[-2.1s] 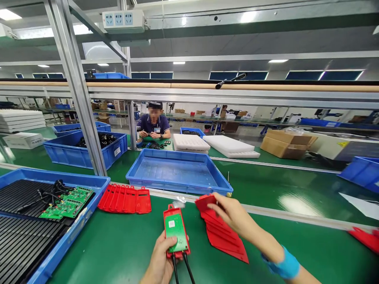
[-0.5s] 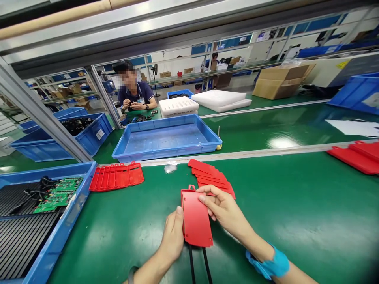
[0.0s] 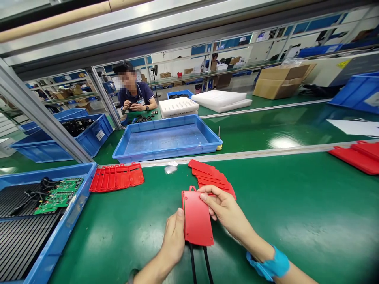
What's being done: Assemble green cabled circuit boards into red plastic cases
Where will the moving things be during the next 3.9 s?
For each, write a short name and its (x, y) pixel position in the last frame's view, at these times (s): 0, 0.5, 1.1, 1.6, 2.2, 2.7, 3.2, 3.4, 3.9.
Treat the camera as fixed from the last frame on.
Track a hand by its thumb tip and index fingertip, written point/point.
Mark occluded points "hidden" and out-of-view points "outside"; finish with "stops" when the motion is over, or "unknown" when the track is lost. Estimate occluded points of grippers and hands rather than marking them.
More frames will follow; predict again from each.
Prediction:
red plastic case base: (194, 216) (196, 216) (199, 222) (205, 246) (187, 222) (187, 221) (190, 216) (187, 214) (189, 218)
flat red case lid: (197, 219) (198, 219) (199, 223) (206, 237) (192, 220) (189, 218) (193, 213) (191, 211) (193, 215)
left hand: (182, 207)/(199, 223) (191, 212)/(203, 212) (190, 214)/(195, 212) (202, 245)/(208, 235) (192, 222)/(191, 216) (189, 219)/(188, 217) (184, 214)/(183, 210) (182, 212)/(182, 209) (183, 215)/(182, 214)
right hand: (200, 193)/(198, 194) (199, 194)/(202, 193) (199, 198)/(199, 212) unknown

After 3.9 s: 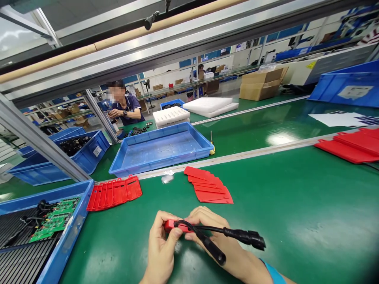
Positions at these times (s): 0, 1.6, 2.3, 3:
red plastic case base: (176, 227) (183, 229) (356, 138) (350, 143)
flat red case lid: (179, 223) (184, 226) (358, 135) (351, 139)
left hand: (178, 225)/(177, 225) (172, 214)/(176, 204) unknown
right hand: (187, 232)/(188, 229) (192, 248)/(187, 210) (341, 150)/(349, 142) (242, 173)/(236, 159)

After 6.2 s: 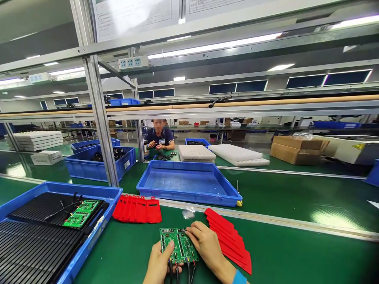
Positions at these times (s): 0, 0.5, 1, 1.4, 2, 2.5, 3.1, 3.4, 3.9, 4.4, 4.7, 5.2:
green cabled circuit board: (187, 245) (176, 234) (176, 233) (175, 233) (171, 232) (168, 232) (174, 229) (179, 229) (201, 246) (213, 241) (205, 232) (187, 252)
green cabled circuit board: (169, 245) (162, 237) (161, 236) (160, 235) (159, 234) (158, 233) (157, 234) (159, 236) (140, 243) (123, 250) stops
red plastic case base: (154, 211) (154, 211) (154, 211) (154, 211) (154, 211) (154, 211) (154, 211) (154, 211) (154, 211) (159, 213) (181, 245) (180, 253)
left hand: (175, 238)/(176, 245) (169, 233)/(170, 239) (167, 232)/(169, 238) (166, 231)/(169, 236) unknown
right hand: (188, 230)/(186, 234) (183, 224)/(185, 228) (179, 218)/(180, 222) (191, 210)/(191, 213) unknown

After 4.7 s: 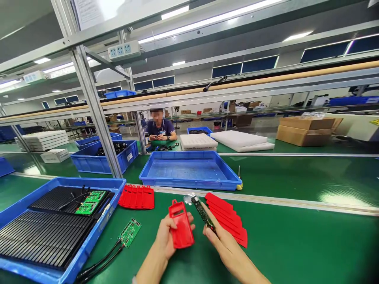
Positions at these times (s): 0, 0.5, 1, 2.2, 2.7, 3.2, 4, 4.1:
green cabled circuit board: (203, 213) (186, 230) (185, 234) (174, 232) (172, 232) (176, 236) stops
red plastic case base: (181, 225) (180, 231) (183, 233) (172, 231) (170, 231) (174, 235) stops
left hand: (178, 229)/(183, 213) (185, 225)/(173, 207) (181, 219)/(178, 206) (173, 221)/(174, 216) (169, 224)/(171, 216) (178, 231)/(180, 220) (170, 228)/(174, 219) (171, 229)/(175, 220)
right hand: (206, 228)/(198, 223) (194, 249)/(187, 226) (199, 246)/(193, 227) (189, 255)/(189, 260) (185, 250)/(187, 271) (183, 253)/(185, 277) (190, 243)/(189, 265) (189, 244)/(189, 265)

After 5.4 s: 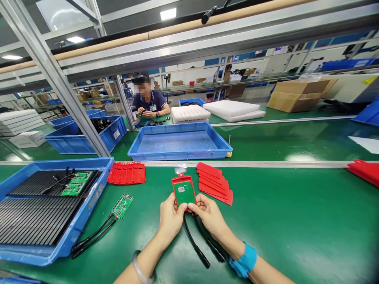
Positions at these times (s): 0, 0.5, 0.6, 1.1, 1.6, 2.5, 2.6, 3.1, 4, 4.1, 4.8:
green cabled circuit board: (184, 193) (181, 190) (181, 190) (181, 192) (177, 190) (170, 187) (172, 187) (188, 196) hidden hidden hidden
red plastic case base: (184, 192) (181, 189) (181, 190) (181, 190) (177, 189) (169, 186) (171, 186) (188, 196) (197, 205) (197, 205) (201, 209)
flat red case lid: (208, 170) (205, 168) (206, 168) (202, 167) (197, 193) (187, 186) (190, 187) (210, 191) (199, 203) stops
left hand: (187, 204)/(187, 200) (184, 196)/(183, 192) (185, 196)/(184, 193) (179, 192)/(183, 192) (175, 191)/(179, 191) (171, 189)/(173, 188) (172, 190)/(175, 189) (182, 193)/(193, 198) (199, 208)/(204, 205) (199, 208)/(205, 203) (197, 208)/(203, 201)
right hand: (187, 203)/(192, 205) (200, 176)/(199, 178) (206, 170)/(206, 164) (205, 172)/(203, 167) (199, 196)/(204, 176) (201, 192)/(201, 194) (200, 191)/(201, 189) (221, 181)/(218, 176) (203, 191)/(205, 185) (205, 191)/(206, 184) (207, 191)/(201, 198)

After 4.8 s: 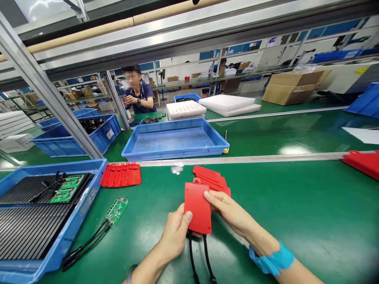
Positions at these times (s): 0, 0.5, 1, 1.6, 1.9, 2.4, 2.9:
red plastic case base: (197, 211) (205, 217) (201, 233) (182, 212) stops
flat red case lid: (198, 208) (205, 208) (202, 227) (184, 208) stops
left hand: (194, 211)/(199, 203) (199, 228)/(206, 212) (201, 237)/(207, 225) (191, 212)/(192, 208) (190, 210)/(192, 205) (188, 212)/(189, 211) (180, 208)/(183, 206)
right hand: (203, 192)/(198, 199) (199, 193)/(193, 194) (189, 205)/(187, 217) (194, 213)/(189, 210) (194, 207)/(195, 215) (192, 208)/(193, 212) (188, 214)/(197, 219)

